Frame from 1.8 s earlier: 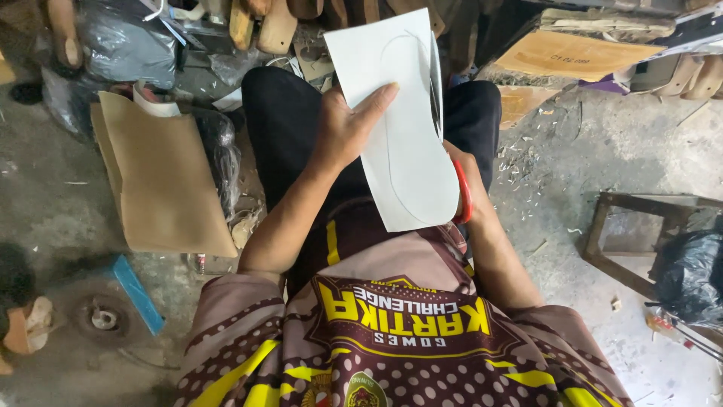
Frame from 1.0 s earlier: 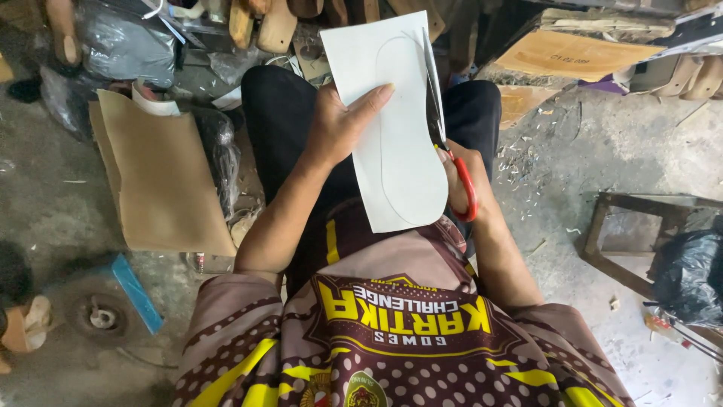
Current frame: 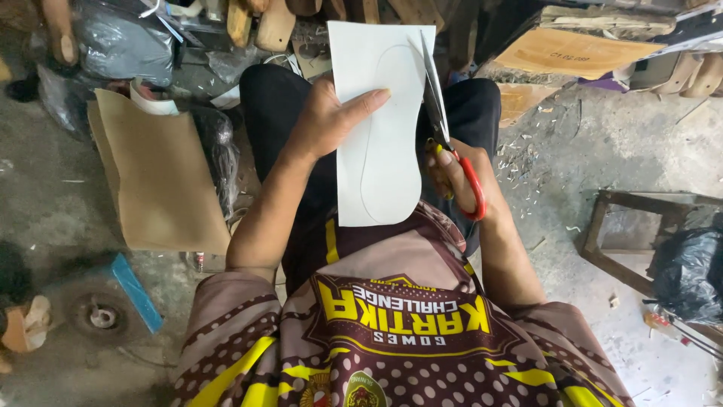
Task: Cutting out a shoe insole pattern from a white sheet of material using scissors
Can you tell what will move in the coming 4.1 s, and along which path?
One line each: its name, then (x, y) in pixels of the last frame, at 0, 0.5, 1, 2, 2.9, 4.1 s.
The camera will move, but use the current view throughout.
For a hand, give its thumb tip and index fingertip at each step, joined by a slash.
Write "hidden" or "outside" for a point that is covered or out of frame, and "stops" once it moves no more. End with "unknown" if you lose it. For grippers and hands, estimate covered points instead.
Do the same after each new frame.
white insole pattern sheet: (384, 124) (372, 125) (365, 125) (366, 94) (351, 71) (347, 68)
scissors with red and yellow handles: (443, 135) (445, 136) (445, 136) (449, 124) (437, 114) (440, 117)
left hand: (384, 97)/(389, 82) (375, 101)/(382, 83) (374, 103)/(382, 87) (316, 38)/(352, 71) (398, 83)/(405, 60) (390, 87)/(407, 61)
right hand: (438, 149)/(434, 173) (444, 156)/(441, 175) (444, 155)/(441, 175) (452, 140)/(433, 169) (437, 138)/(411, 145) (438, 133)/(419, 150)

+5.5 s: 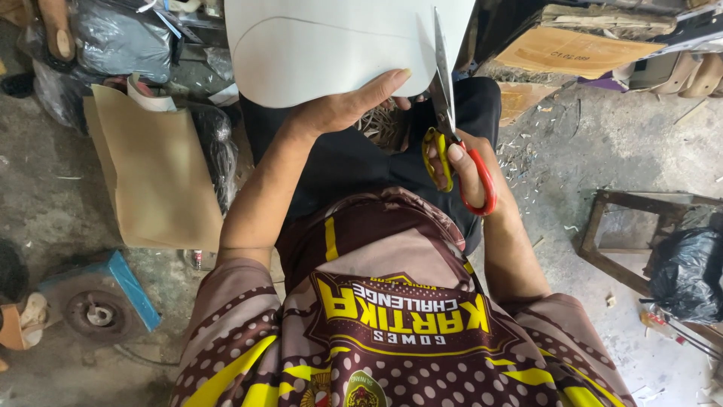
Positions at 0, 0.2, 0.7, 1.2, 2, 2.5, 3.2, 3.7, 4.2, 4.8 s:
white insole pattern sheet: (345, 47) (342, 45) (345, 42) (347, 33) (357, 14) (361, 13) (369, 16) (366, 22) (370, 25) (371, 34)
scissors with red and yellow handles: (446, 122) (446, 124) (446, 127) (444, 130) (437, 133) (434, 135) (434, 134) (428, 136) stops
left hand: (387, 97)/(411, 78) (388, 93)/(406, 80) (382, 108)/(395, 95) (390, 83)/(387, 87) (373, 36)/(369, 26) (371, 35)/(366, 3) (367, 37)/outside (372, 45)/(370, 7) (377, 54)/(379, 14) (361, 22)/outside
right hand: (448, 144)/(430, 160) (448, 146)/(433, 163) (451, 154)/(433, 164) (450, 157)/(436, 168) (440, 156)/(427, 171) (437, 155)/(430, 176) (435, 153)/(433, 177) (435, 156)/(429, 179) (431, 153)/(430, 178) (427, 157)/(426, 180)

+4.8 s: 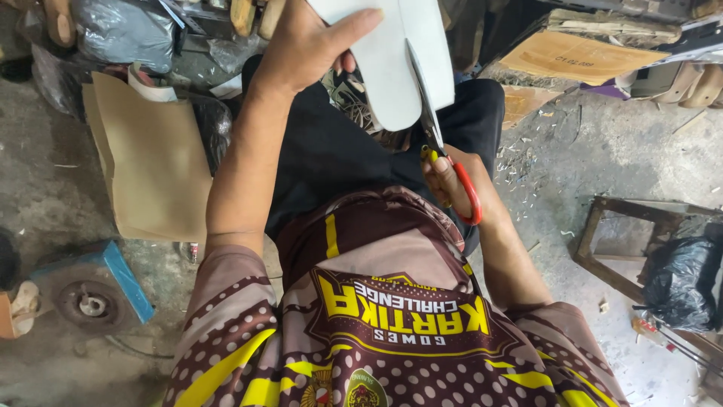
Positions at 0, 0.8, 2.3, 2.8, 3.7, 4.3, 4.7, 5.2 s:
white insole pattern sheet: (382, 29) (389, 36) (407, 58) (403, 52) (415, 71) (416, 83) (410, 88) (407, 91)
scissors with red and yellow handles: (434, 136) (435, 136) (446, 131) (443, 130) (447, 126) (450, 127) (447, 126) (441, 125)
left hand: (372, 17)/outside (395, 46)/(385, 24) (417, 77)/(411, 58) (410, 69)/(403, 55) (413, 51)/(412, 54) (418, 65)/(408, 81) (416, 64)/(411, 76) (414, 58)/(415, 47)
right hand: (434, 156)/(430, 180) (437, 160)/(422, 171) (443, 152)/(427, 171) (439, 151)/(434, 180) (449, 151)/(429, 172) (452, 151)/(433, 168) (452, 151)/(432, 164) (447, 152)/(423, 160)

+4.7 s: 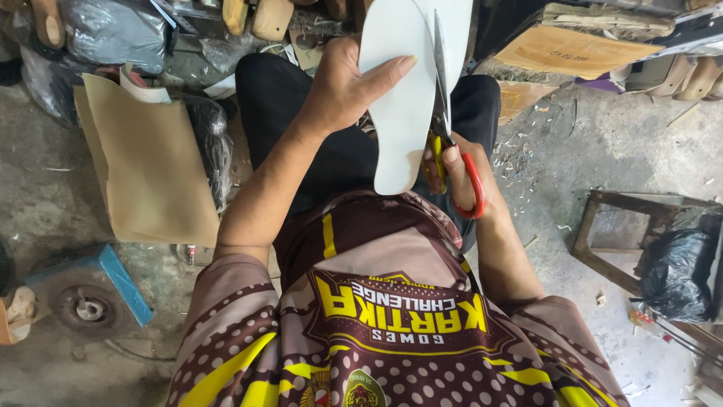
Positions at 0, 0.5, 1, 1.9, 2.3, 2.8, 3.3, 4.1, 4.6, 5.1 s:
white insole pattern sheet: (404, 86) (401, 89) (406, 84) (401, 91) (405, 109) (393, 108) (387, 114) (379, 101) (381, 108) (371, 110)
left hand: (410, 62)/(405, 74) (408, 56)/(409, 44) (413, 55)/(412, 47) (411, 59)/(410, 62) (423, 72)/(410, 89) (412, 73)/(410, 73) (416, 71)/(410, 79) (399, 55)/(373, 81) (402, 65)/(389, 83) (396, 65)/(383, 80)

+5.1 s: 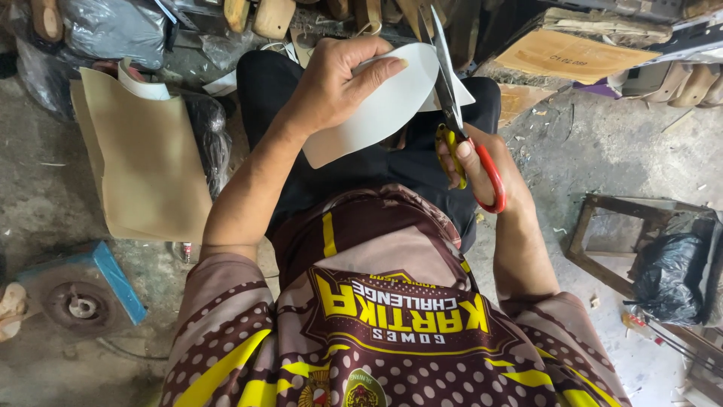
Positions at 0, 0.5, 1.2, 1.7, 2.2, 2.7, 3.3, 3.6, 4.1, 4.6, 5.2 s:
white insole pattern sheet: (375, 109) (364, 112) (349, 115) (341, 117) (377, 103) (419, 58) (350, 39) (352, 35) (345, 38) stops
scissors with red and yellow handles: (454, 118) (453, 120) (450, 126) (449, 129) (500, 84) (546, 46) (470, 104) (445, 129) (436, 119) stops
left hand: (401, 64)/(388, 79) (402, 68)/(370, 85) (393, 75)/(374, 85) (388, 79)/(366, 86) (409, 64)/(394, 81) (418, 119)/(397, 135) (420, 84)/(414, 64) (418, 70)/(416, 58) (409, 59)/(386, 34) (409, 58)/(391, 40) (411, 58)/(394, 44)
right hand: (458, 143)/(442, 159) (460, 147)/(447, 158) (454, 153)/(452, 165) (455, 158)/(469, 170) (456, 109)/(451, 124) (478, 63)/(484, 63) (444, 126)/(425, 137) (448, 162)/(417, 156) (437, 150)/(412, 148) (431, 147)/(412, 146) (432, 146)/(414, 147)

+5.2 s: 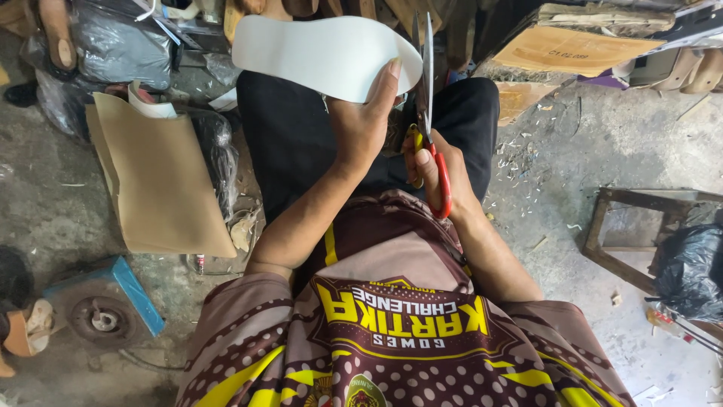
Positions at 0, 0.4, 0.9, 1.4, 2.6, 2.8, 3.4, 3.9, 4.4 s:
white insole pattern sheet: (328, 57) (326, 58) (324, 57) (328, 55) (358, 38) (360, 41) (360, 43) (359, 42) (376, 53)
scissors with red and yellow handles: (425, 121) (425, 121) (424, 120) (434, 116) (428, 132) (428, 131) (429, 129) (430, 130) (442, 114)
left hand: (395, 67)/(379, 55) (394, 68)/(377, 54) (394, 67)/(377, 55) (396, 68)/(382, 56) (386, 64)/(384, 45) (390, 66)/(388, 48) (390, 67)/(387, 50) (389, 68)/(389, 52) (399, 77)/(392, 60)
right hand: (420, 151)/(406, 153) (418, 149)/(407, 156) (422, 151)/(407, 151) (428, 144)/(415, 149) (425, 159)/(410, 157) (424, 159)/(413, 158) (424, 156)/(414, 160) (426, 156)/(416, 164) (426, 131)/(421, 151)

